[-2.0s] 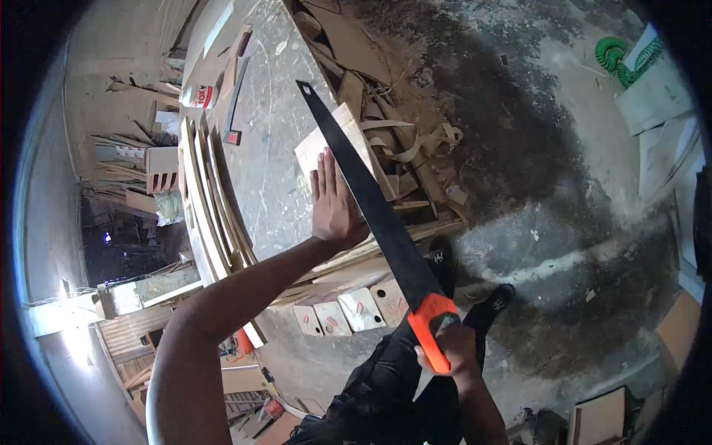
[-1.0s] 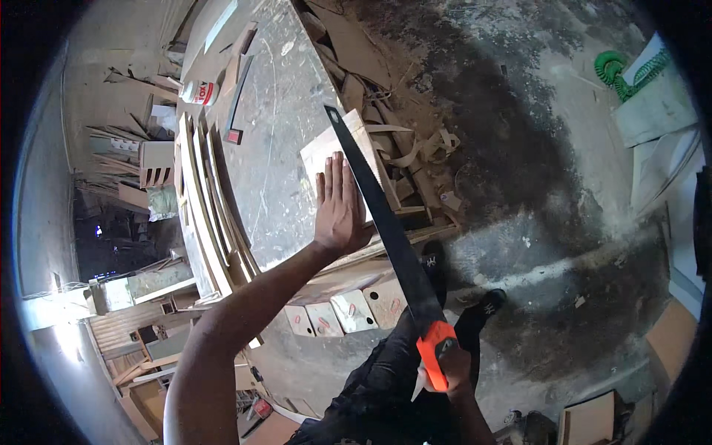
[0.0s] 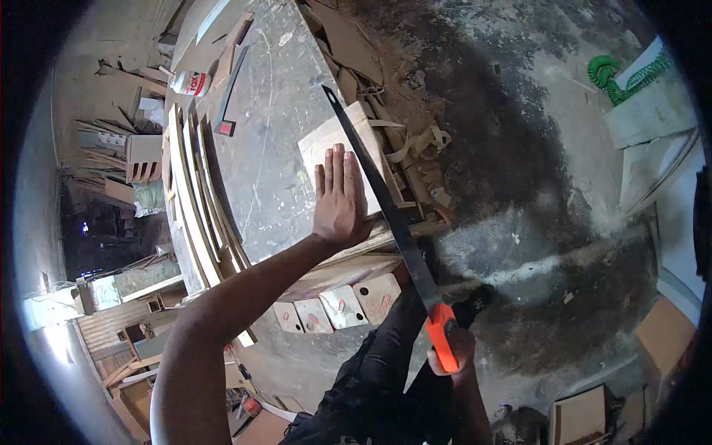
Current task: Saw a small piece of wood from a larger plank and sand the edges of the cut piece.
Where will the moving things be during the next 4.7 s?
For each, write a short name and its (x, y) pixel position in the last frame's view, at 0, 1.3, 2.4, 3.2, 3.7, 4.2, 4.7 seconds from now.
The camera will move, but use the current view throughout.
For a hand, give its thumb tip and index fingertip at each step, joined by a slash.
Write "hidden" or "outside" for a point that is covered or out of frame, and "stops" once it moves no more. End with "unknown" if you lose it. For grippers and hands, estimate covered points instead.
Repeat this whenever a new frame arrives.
hand saw with orange handle: (403, 239) (417, 228) (460, 264) (475, 280) (455, 252) (452, 280) (472, 304)
small square plywood board: (346, 162) (360, 163) (366, 170) (367, 174) (356, 180) (354, 182) (360, 180)
left hand: (384, 208)/(345, 154) (380, 214)/(355, 152) (362, 165)/(321, 151) (375, 162)/(333, 147) (362, 167)/(323, 156) (365, 167)/(326, 153) unknown
right hand: (423, 354)/(429, 338) (423, 342)/(434, 310) (464, 311)/(459, 307) (482, 321)/(474, 324) (470, 322)/(461, 325) (459, 328)/(452, 333) (486, 344)/(477, 350)

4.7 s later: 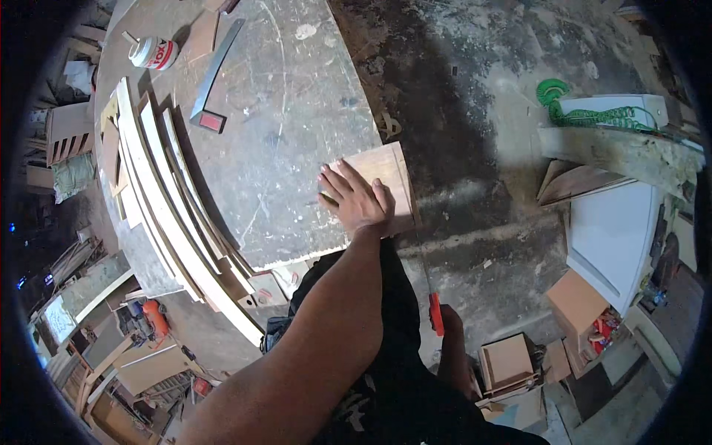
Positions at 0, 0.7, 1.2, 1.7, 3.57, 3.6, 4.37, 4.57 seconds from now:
hand saw with orange handle: (428, 276) (433, 279) (432, 265) (430, 267) (435, 258) (428, 259) (427, 260) (462, 300)
small square plywood board: (373, 194) (381, 192) (376, 191) (376, 191) (384, 188) (374, 190) (365, 190) (416, 192)
right hand: (443, 306)/(435, 310) (438, 305)/(430, 311) (438, 295)/(432, 299) (440, 293)/(432, 299) (445, 298)/(440, 303) (440, 292)/(434, 297) (438, 287)/(437, 297) (457, 323)/(458, 330)

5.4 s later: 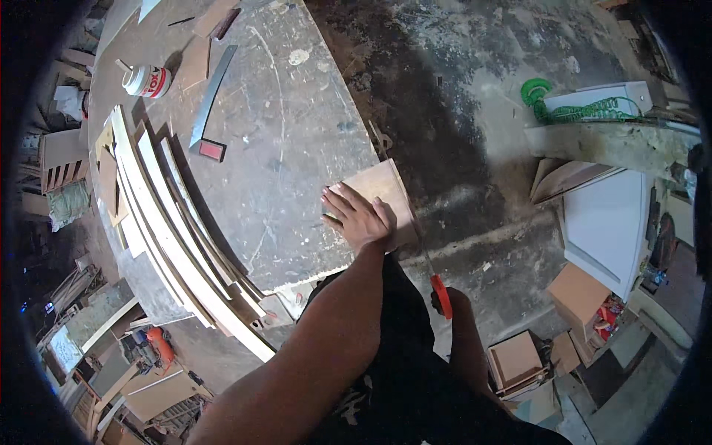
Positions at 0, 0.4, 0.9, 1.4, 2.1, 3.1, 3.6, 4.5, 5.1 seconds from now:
hand saw with orange handle: (431, 265) (440, 268) (449, 253) (483, 288) (492, 267) (495, 249) (471, 225) (439, 226) (437, 240)
small square plywood board: (374, 208) (386, 208) (389, 207) (392, 203) (391, 213) (375, 201) (385, 196) (396, 196) (395, 198)
left hand: (382, 200)/(344, 185) (388, 201)/(350, 184) (391, 197)/(353, 181) (395, 194)/(359, 175) (392, 240)/(399, 219) (388, 192)/(358, 162) (397, 180)/(365, 151) (393, 175)/(374, 146) (388, 173)/(372, 146)
right hand: (441, 291)/(437, 298) (443, 288)/(438, 296) (444, 314)/(439, 317) (470, 326)/(456, 333) (508, 288)/(501, 299) (504, 263)/(504, 270) (458, 253)/(467, 261) (431, 262)/(438, 270) (431, 298)/(445, 292)

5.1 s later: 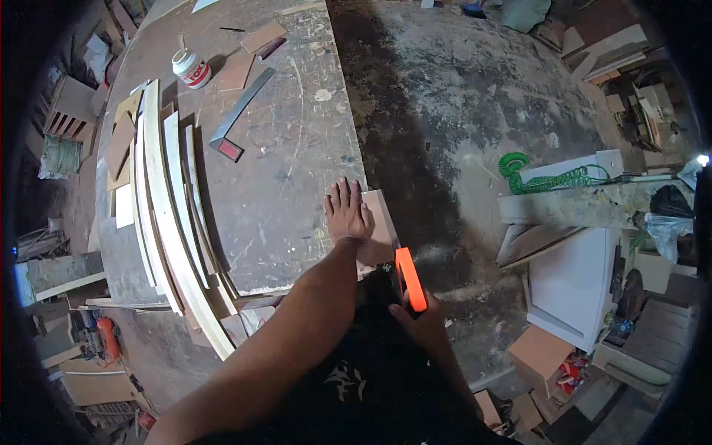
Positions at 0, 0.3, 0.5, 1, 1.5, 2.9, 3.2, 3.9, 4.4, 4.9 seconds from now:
hand saw with orange handle: (400, 256) (400, 254) (397, 262) (401, 264) (397, 249) (396, 263) (392, 256) (391, 261) (399, 292) (394, 260)
right hand: (393, 306)/(405, 303) (392, 298)/(403, 303) (388, 306)/(399, 316) (391, 307)/(400, 315) (393, 293)/(401, 308) (389, 304)/(398, 316) (384, 295)/(393, 309) (382, 304)/(390, 309) (390, 326)/(398, 337) (388, 303)/(394, 314)

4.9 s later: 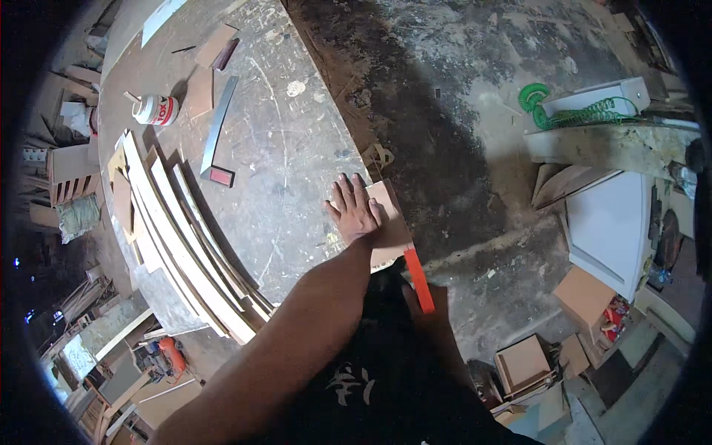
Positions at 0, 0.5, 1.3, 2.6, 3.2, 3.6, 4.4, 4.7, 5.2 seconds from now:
hand saw with orange handle: (409, 251) (412, 276) (417, 279) (415, 270) (410, 248) (411, 258) (416, 281) (411, 267) (415, 272)
right hand: (409, 299)/(417, 307) (410, 312)/(419, 321) (413, 313)/(421, 321) (411, 312)/(419, 311) (405, 300)/(415, 308) (406, 302)/(416, 307) (409, 315)/(419, 319) (408, 304)/(416, 293) (408, 312)/(418, 319)

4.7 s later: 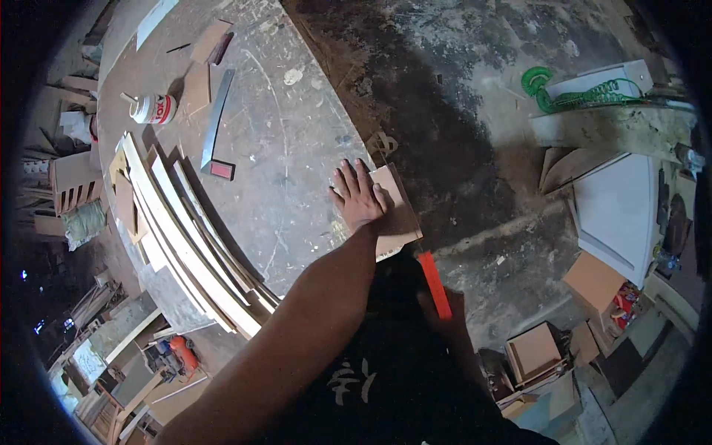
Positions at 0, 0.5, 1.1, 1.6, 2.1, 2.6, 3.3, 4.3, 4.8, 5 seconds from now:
hand saw with orange handle: (424, 254) (428, 260) (426, 267) (429, 256) (419, 241) (427, 258) (428, 270) (427, 271) (424, 242) (429, 272)
right hand: (421, 292)/(429, 282) (421, 301)/(431, 309) (421, 304)/(431, 309) (425, 301)/(436, 311) (419, 289)/(427, 296) (421, 299)/(429, 306) (424, 302)/(432, 307) (423, 303)/(428, 306) (422, 291)/(427, 297) (421, 312)/(430, 306)

